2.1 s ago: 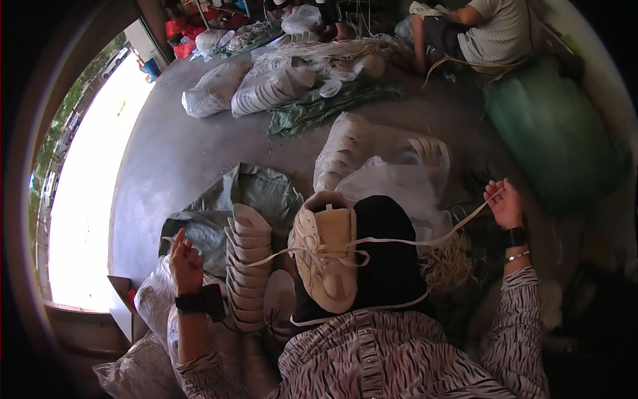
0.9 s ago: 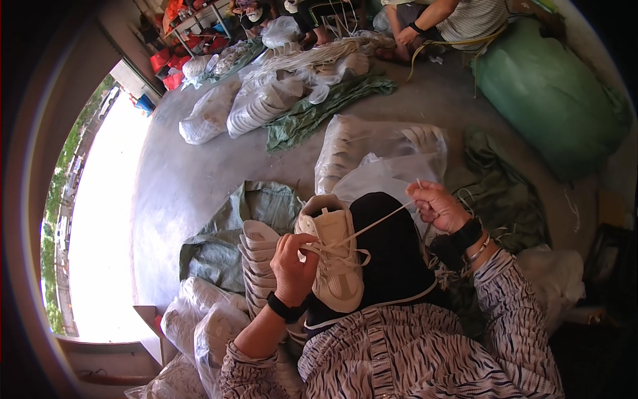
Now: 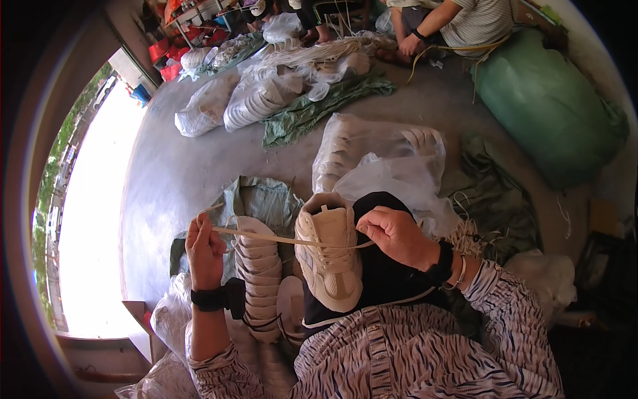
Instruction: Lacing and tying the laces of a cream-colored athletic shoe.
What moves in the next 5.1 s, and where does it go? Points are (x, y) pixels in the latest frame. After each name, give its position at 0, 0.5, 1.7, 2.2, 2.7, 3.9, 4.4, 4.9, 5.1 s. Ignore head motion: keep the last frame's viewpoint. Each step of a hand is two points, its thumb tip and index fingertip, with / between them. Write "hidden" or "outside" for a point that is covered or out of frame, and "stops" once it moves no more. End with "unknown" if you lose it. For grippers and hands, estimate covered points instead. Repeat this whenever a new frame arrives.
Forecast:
cream shoelace: (327, 247) (328, 252) (330, 255) (329, 256) (330, 249) (337, 250) (341, 252) (327, 259) (339, 254)
left hand: (204, 218)/(207, 219) (260, 266)/(264, 272) (301, 264)/(306, 264) (310, 258)/(312, 263) (320, 246)/(314, 252) (329, 222)/(331, 220) (328, 229)/(330, 224) (316, 241)/(318, 234) (319, 240)/(320, 234)
right hand: (361, 233)/(361, 231) (432, 215)/(430, 218) (361, 247)/(358, 240) (356, 245)/(359, 242) (353, 243)/(350, 237) (359, 210)/(355, 215) (355, 216)/(355, 213) (356, 231)/(368, 246) (395, 187)/(402, 209)

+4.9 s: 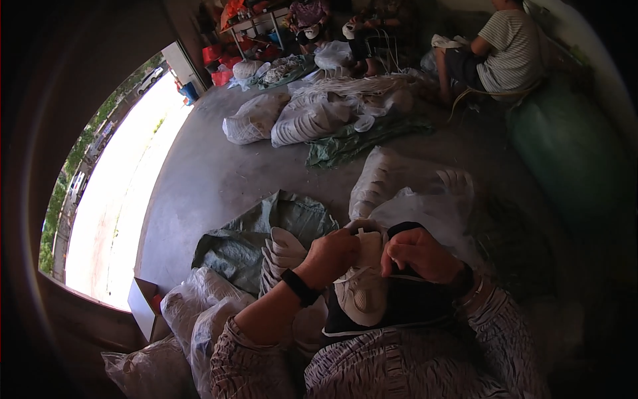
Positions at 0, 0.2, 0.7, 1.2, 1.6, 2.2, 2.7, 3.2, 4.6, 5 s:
cream shoelace: (363, 273) (375, 269) (380, 268) (389, 266) (392, 264) (385, 265) (365, 275) (366, 276) (368, 272) (372, 269)
left hand: (353, 257)/(356, 252) (358, 256)/(359, 251) (361, 263)/(363, 263) (369, 268)/(376, 258) (373, 268)/(373, 261) (375, 256)/(374, 252) (413, 328)/(418, 319) (353, 261)/(354, 257) (360, 261)/(355, 262) (360, 259)/(356, 257)
right hand: (396, 249)/(403, 264) (433, 216)/(436, 236) (411, 243)/(405, 241) (407, 237)/(403, 235) (408, 235)/(405, 234) (397, 243)/(395, 242) (385, 255)/(386, 250) (379, 260)/(382, 255) (376, 254)/(377, 261) (392, 243)/(396, 244)

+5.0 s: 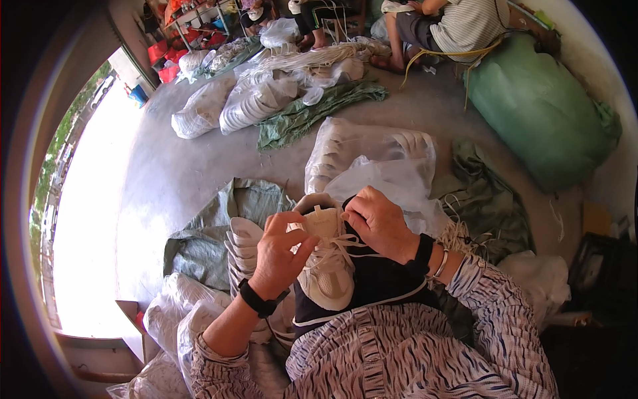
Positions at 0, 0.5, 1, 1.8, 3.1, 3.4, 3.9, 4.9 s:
left hand: (312, 242)/(308, 241) (238, 220)/(258, 216) (144, 273)/(153, 263) (300, 259)/(293, 257) (276, 238)/(277, 236) (230, 222)/(231, 216) (244, 255)/(248, 252) (295, 244)/(300, 249)
right hand: (344, 220)/(349, 219) (350, 228)/(360, 241) (493, 169)/(491, 184) (356, 234)/(349, 225) (357, 255)/(360, 249) (349, 247)/(347, 241) (386, 249)/(389, 251) (346, 236)/(351, 232)

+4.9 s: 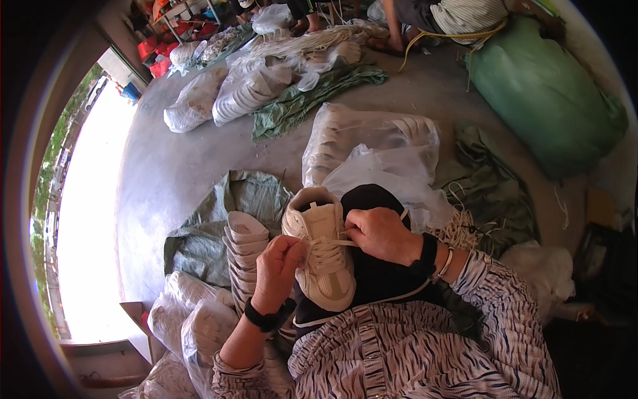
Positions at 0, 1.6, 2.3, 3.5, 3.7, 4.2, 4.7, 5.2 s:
cream athletic shoe: (320, 250) (326, 257) (334, 262) (322, 260) (329, 254) stops
cream shoelace: (323, 248) (321, 252) (349, 239) (320, 251) (331, 225) (331, 225) (384, 216) (326, 234)
left hand: (294, 243)/(299, 248) (311, 246)/(313, 234) (341, 249)/(336, 247) (304, 248)/(298, 239) (328, 243)/(318, 236) (307, 253)/(297, 247) (370, 207)/(376, 203) (162, 242)/(166, 235)
right hand: (348, 232)/(352, 228) (340, 233)/(334, 228) (336, 219)/(341, 217) (310, 219)/(310, 215) (354, 152)/(354, 157) (478, 100)/(482, 103) unknown

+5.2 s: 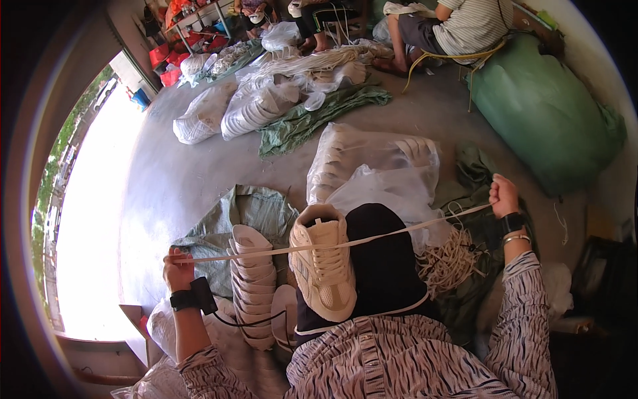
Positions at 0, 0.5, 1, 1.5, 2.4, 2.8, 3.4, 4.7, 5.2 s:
cream athletic shoe: (323, 263) (321, 265) (320, 265) (321, 266) (321, 271) (321, 268) (317, 282) (321, 266) (320, 266)
cream shoelace: (326, 249) (324, 255) (321, 262) (323, 259) (322, 266) (324, 260) (309, 267) (325, 255) (320, 255)
left hand: (166, 250)/(170, 244) (284, 240)/(288, 245) (280, 252)/(286, 250) (302, 256)/(298, 255) (303, 263)/(305, 250) (309, 221)/(311, 232) (318, 242)/(321, 221) (304, 253)/(295, 252) (225, 256)/(235, 261)
right hand: (495, 176)/(493, 173) (353, 242)/(347, 238) (347, 250)/(347, 245) (354, 244)/(353, 242) (347, 247)/(341, 242) (329, 233)/(332, 226) (299, 232)/(296, 230) (349, 237)/(351, 235) (344, 231)/(348, 228)

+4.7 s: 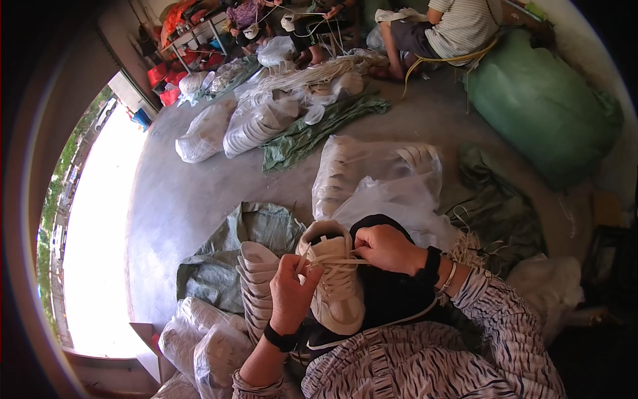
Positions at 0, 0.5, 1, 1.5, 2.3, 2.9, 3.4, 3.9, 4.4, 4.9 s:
left hand: (315, 266)/(305, 266) (236, 273)/(247, 277) (238, 268)/(246, 267) (310, 264)/(311, 269) (317, 257)/(315, 241) (305, 270)/(303, 259) (307, 265)/(307, 257) (302, 275)/(311, 273) (310, 265)/(315, 271) (311, 260)/(315, 270)
right hand: (358, 248)/(360, 246) (353, 243)/(357, 240) (357, 251)/(362, 247) (357, 247)/(359, 245) (358, 247)/(346, 242) (335, 174)/(339, 180) (319, 255)/(320, 254) (376, 295)/(368, 295) (349, 262)/(351, 271) (381, 280)/(380, 287)

